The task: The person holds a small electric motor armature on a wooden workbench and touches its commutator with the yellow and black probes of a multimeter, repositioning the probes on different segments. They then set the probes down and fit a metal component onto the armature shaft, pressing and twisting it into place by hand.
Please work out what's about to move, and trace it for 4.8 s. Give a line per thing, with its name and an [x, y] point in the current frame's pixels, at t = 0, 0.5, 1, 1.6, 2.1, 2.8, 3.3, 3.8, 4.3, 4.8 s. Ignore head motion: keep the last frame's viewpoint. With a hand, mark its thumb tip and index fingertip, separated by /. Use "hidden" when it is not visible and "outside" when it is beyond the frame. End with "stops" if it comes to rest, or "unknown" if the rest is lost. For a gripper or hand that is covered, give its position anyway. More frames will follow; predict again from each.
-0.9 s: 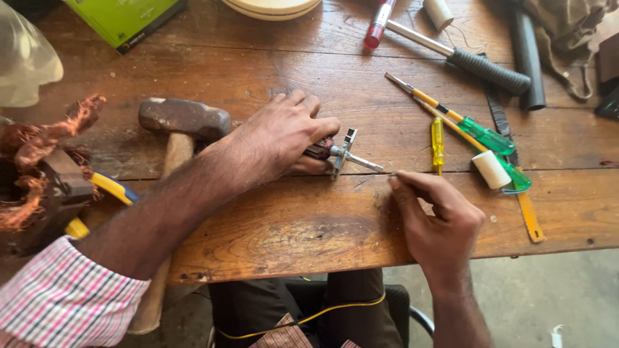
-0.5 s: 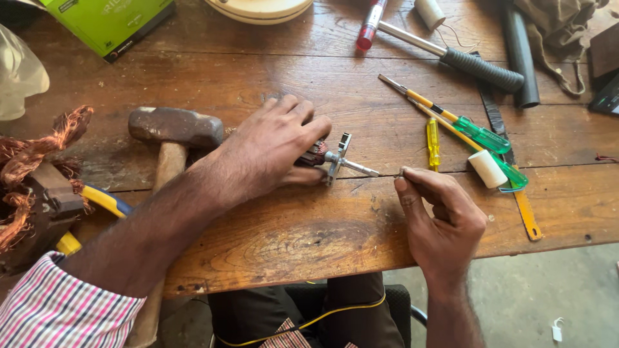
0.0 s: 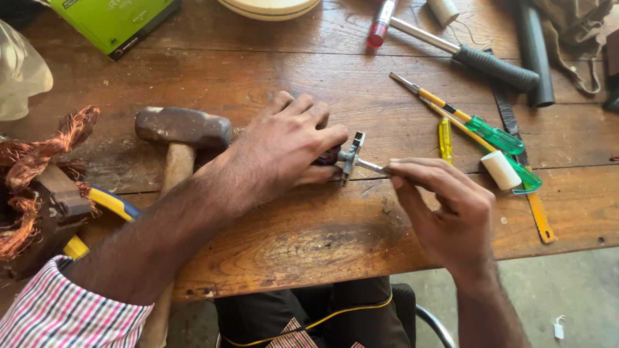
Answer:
motor armature with metal shaft and fan disc: [340, 156] [340, 155] [339, 156] [336, 156] [337, 156] [339, 154] [319, 156] [324, 156] [328, 157] [331, 156]
small metal bushing: [388, 171] [383, 168] [381, 171] [378, 172] [379, 169] [417, 168] [409, 167] [402, 165] [395, 164] [394, 171]
left hand: [330, 176]/[339, 135] [335, 178]/[339, 135] [332, 175]/[336, 140] [332, 177]/[339, 135] [333, 176]/[340, 136] [332, 176]/[335, 139] [311, 176]/[318, 136] [317, 175]/[323, 135] [326, 176]/[325, 139] [329, 176]/[334, 136]
right hand: [396, 179]/[396, 163] [395, 172]/[394, 158] [391, 179]/[393, 164] [386, 179]/[386, 167] [386, 176]/[388, 163] [422, 170]/[426, 163] unknown

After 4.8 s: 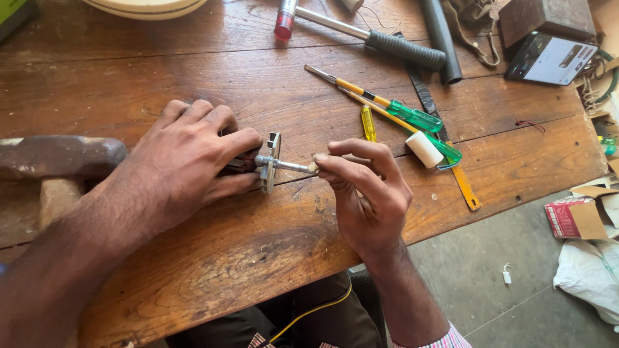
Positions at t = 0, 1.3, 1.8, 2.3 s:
small metal bushing: [315, 167] [281, 164] [296, 171] [282, 168]
right hand: [327, 165]/[323, 155] [294, 177]/[291, 159] [297, 179]/[293, 163] [296, 183]/[292, 168]

